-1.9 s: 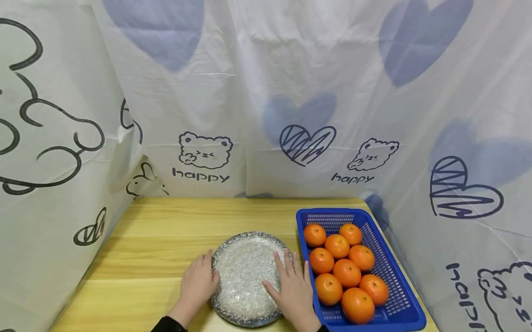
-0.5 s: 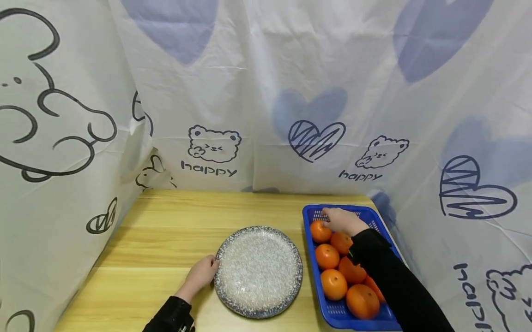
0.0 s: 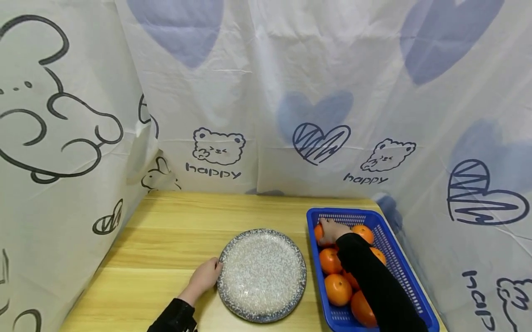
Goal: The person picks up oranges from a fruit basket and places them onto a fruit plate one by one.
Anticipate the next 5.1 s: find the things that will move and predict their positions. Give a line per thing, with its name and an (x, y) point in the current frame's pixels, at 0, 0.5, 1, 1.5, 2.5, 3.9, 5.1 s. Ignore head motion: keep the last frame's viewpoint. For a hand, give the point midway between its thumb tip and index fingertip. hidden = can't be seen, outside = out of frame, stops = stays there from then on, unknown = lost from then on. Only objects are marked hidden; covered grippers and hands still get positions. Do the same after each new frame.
orange: (325, 233) (324, 232) (319, 207) (251, 232) (246, 244) stops

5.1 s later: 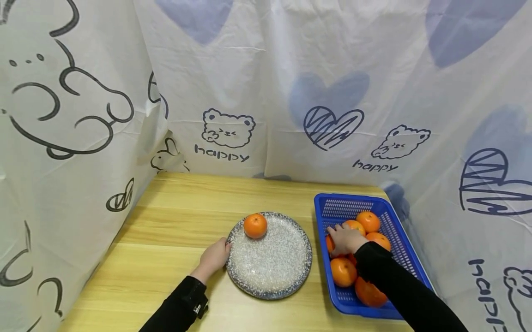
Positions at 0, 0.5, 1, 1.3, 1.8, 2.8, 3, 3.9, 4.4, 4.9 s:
orange: (336, 243) (336, 242) (338, 219) (311, 206) (242, 243) (240, 251) stops
right hand: (328, 243) (327, 243) (329, 219) (303, 208) (236, 247) (233, 257) (233, 257) (236, 231) (316, 194) (340, 223)

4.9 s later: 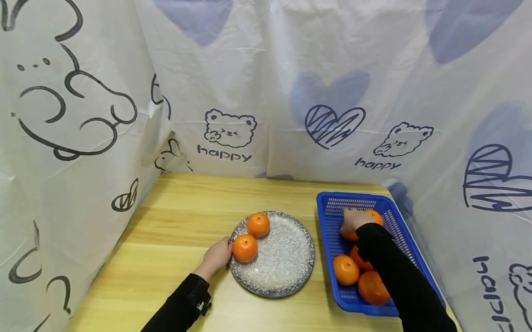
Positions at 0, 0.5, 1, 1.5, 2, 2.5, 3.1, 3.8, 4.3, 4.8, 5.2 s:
orange: (351, 230) (348, 230) (335, 201) (296, 181) (280, 217) stops
orange: (373, 219) (373, 219) (373, 219) (373, 219) (373, 219) (373, 219) (373, 219) (370, 220) (368, 220) (366, 219) (364, 201)
right hand: (342, 221) (342, 231) (331, 199) (292, 182) (275, 217) (274, 223) (270, 221) (311, 180) (360, 213) (363, 213) (362, 195)

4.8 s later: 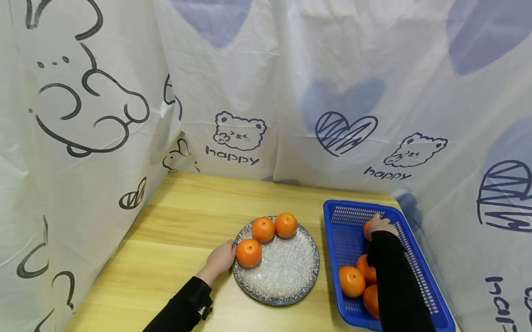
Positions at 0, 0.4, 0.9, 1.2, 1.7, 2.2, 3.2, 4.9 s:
orange: (374, 230) (373, 211) (321, 176) (280, 215) (277, 244) (274, 251) stops
right hand: (371, 223) (371, 205) (320, 179) (278, 219) (273, 246) (269, 253) (269, 254) (376, 246)

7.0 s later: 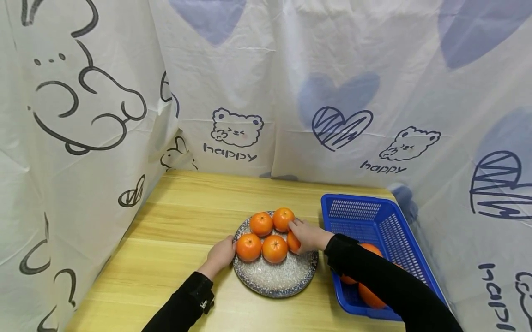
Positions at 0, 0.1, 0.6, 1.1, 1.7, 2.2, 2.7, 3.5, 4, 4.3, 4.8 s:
orange: (370, 254) (370, 254) (370, 254) (370, 254) (370, 254) (367, 254) (339, 217) (259, 278) (260, 274) stops
right hand: (289, 240) (289, 241) (290, 243) (298, 232) (355, 244) (360, 252) (334, 217) (254, 279) stops

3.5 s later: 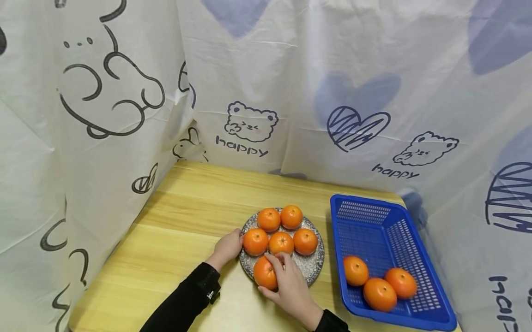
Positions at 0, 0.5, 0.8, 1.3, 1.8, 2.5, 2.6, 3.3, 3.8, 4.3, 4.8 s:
orange: (356, 271) (356, 271) (356, 271) (356, 271) (356, 271) (355, 268) (355, 270) (357, 232) (308, 258) (299, 270) (298, 270)
right hand: (261, 273) (263, 271) (263, 271) (263, 271) (269, 272) (347, 270) (346, 273) (347, 234) (304, 255) (293, 268) (294, 269)

